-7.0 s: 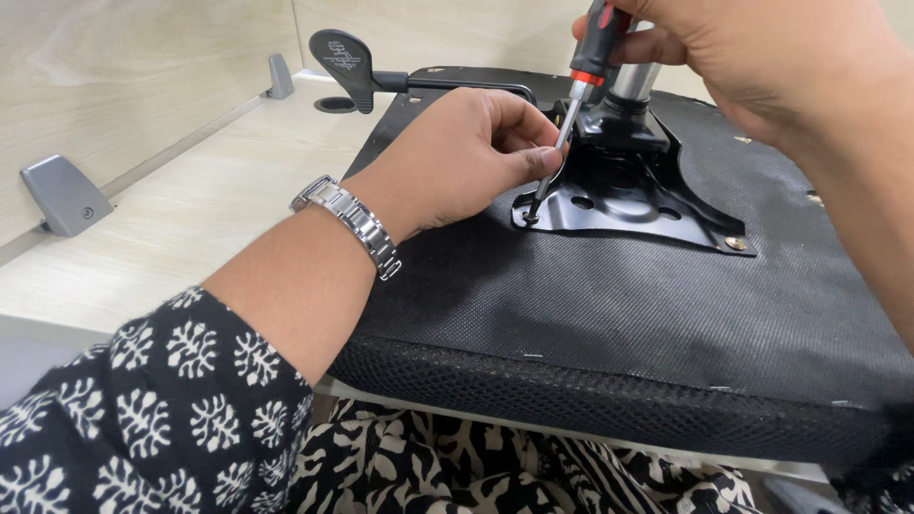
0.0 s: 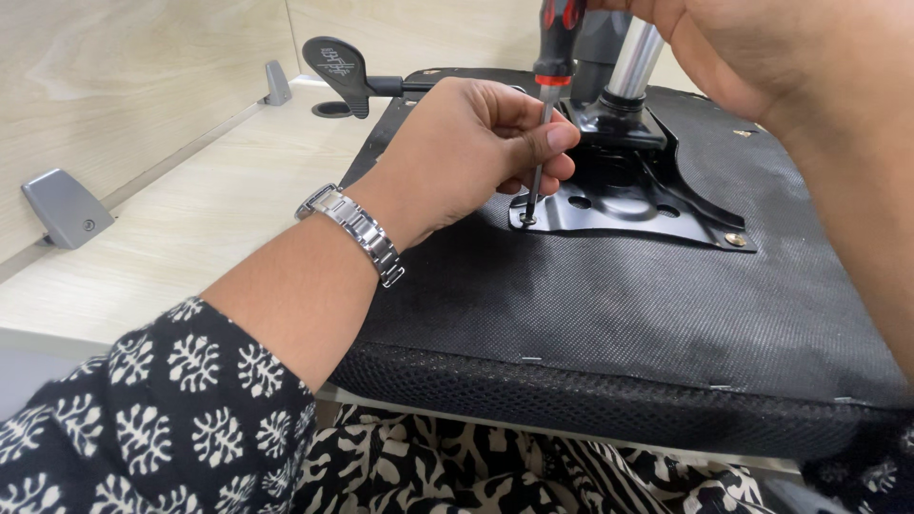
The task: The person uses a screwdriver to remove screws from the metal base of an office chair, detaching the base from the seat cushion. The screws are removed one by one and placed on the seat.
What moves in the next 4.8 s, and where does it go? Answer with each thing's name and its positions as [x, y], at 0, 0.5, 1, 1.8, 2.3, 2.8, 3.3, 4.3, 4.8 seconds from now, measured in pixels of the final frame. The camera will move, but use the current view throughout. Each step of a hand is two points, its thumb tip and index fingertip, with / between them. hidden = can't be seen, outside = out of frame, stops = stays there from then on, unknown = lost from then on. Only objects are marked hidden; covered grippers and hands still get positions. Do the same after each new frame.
red and black screwdriver: [551, 86] [547, 86] [549, 84] [557, 79] [563, 84] [567, 81] [576, 89] [596, 76] [595, 77]
left hand: [570, 134]/[562, 142] [572, 143]/[554, 145] [561, 120]/[569, 126] [560, 127]/[563, 138] [568, 140]/[557, 145] [561, 129]/[568, 135] [570, 144]/[559, 143] [532, 214]/[532, 207] [540, 219]/[509, 198]

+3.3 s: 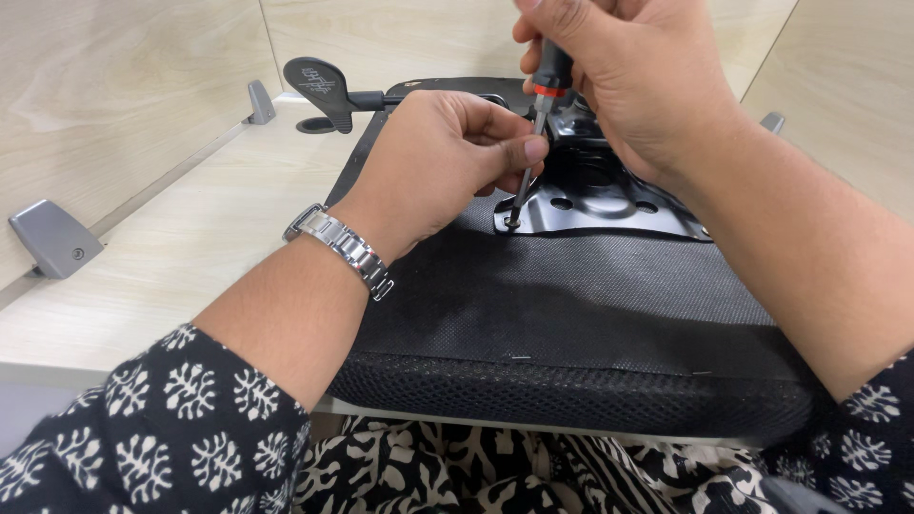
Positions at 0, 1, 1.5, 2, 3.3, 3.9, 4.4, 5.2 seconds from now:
red and black screwdriver: [547, 96] [565, 83] [565, 84] [566, 81] [565, 103] stops
left hand: [545, 149]/[536, 148] [512, 220]/[513, 213] [523, 224]/[492, 204] [515, 217]/[517, 207] [524, 219]/[510, 203] [498, 222]/[485, 206] [502, 229]/[488, 189] [507, 221]/[509, 211]
right hand: outside/[531, 14] outside outside/[555, 4] outside [545, 22]/[545, 11] stops

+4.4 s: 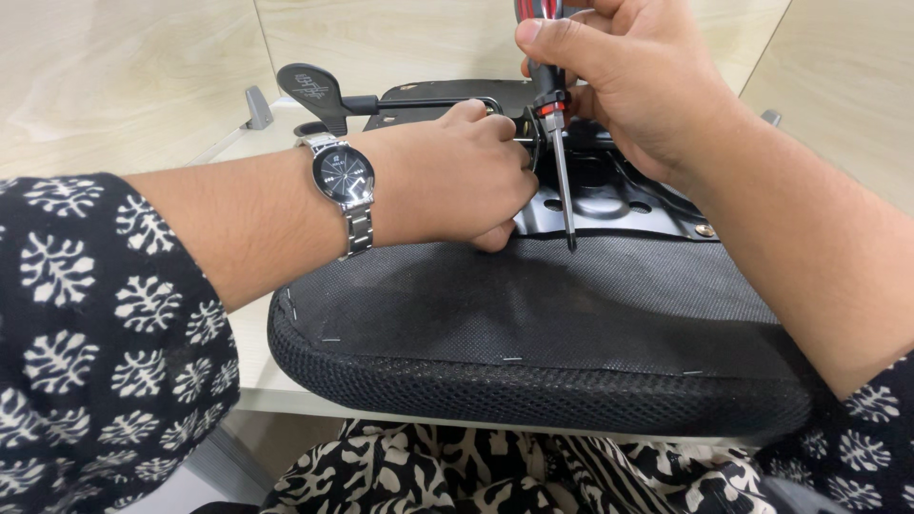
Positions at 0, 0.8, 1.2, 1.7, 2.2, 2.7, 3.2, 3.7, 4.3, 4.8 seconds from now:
left hand: [497, 236]/[482, 196] [500, 228]/[503, 218] [504, 230]/[495, 212] [500, 228]/[503, 218] [490, 238]/[479, 197] [507, 231]/[482, 205] [501, 221]/[503, 218] [497, 231]/[497, 195] [507, 230]/[493, 205] [504, 220]/[498, 210]

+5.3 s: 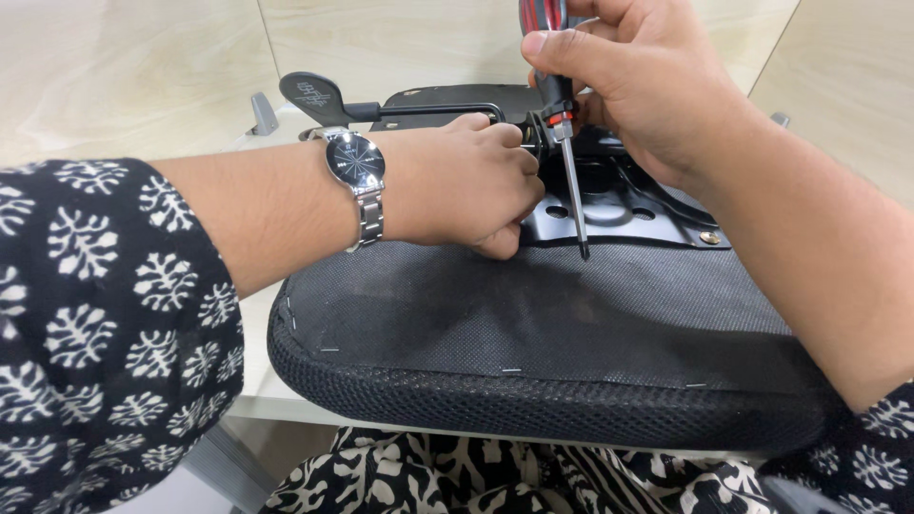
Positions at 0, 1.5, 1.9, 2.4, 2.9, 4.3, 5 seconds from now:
red and black screwdriver: [560, 120] [553, 117] [557, 117] [556, 119] [556, 121] [546, 92] [570, 111]
left hand: [507, 240]/[501, 205] [497, 224]/[484, 208] [490, 224]/[477, 202] [488, 211]/[480, 199] [487, 228]/[485, 210] [503, 229]/[484, 217] [498, 248]/[482, 210]
right hand: [535, 45]/[531, 28] [525, 44]/[527, 37] [527, 43]/[532, 39] [526, 45]/[531, 38] [529, 48]/[530, 36] [552, 16]/[553, 24] [536, 33]/[538, 45]

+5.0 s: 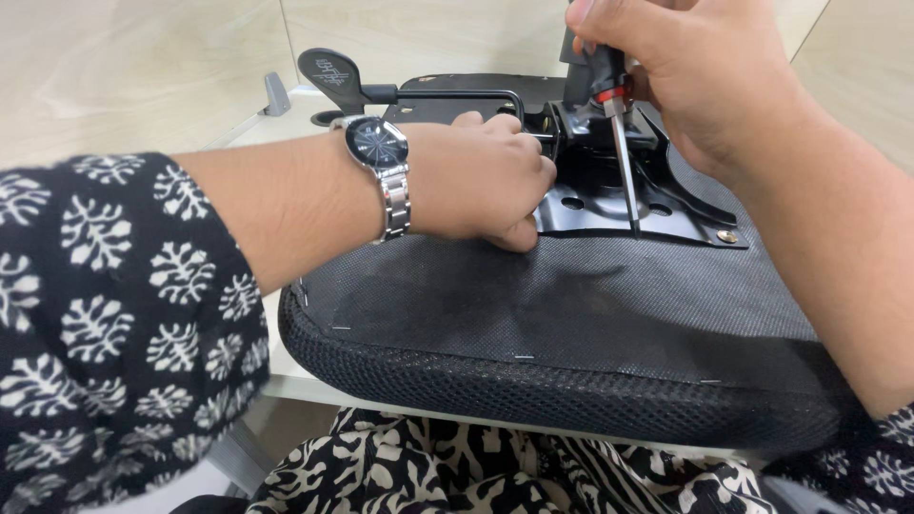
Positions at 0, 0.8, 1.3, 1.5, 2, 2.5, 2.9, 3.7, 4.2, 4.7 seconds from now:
red and black screwdriver: [611, 97] [604, 92] [604, 98] [612, 98] [676, 73] [758, 79] [805, 87] [853, 86] [818, 93] [811, 89]
metal screw: hidden [494, 191] [493, 184] [481, 180] [451, 172] stops
left hand: [520, 238]/[506, 198] [491, 174]/[480, 163] [480, 186]/[480, 174] [457, 175]/[452, 163] [456, 138]/[448, 133] [713, 167]/[690, 143] [769, 176]/[770, 152] [775, 145]/[749, 152] [786, 172]/[764, 147] [775, 162]/[767, 148]
right hand: [582, 11]/[583, 24] [589, 9]/[586, 17] [584, 16]/[584, 25] [583, 10]/[584, 19] outside/[651, 3] outside/[761, 2] [831, 7]/[822, 18] [887, 6]/[878, 44] outside/[864, 12] outside/[870, 16]

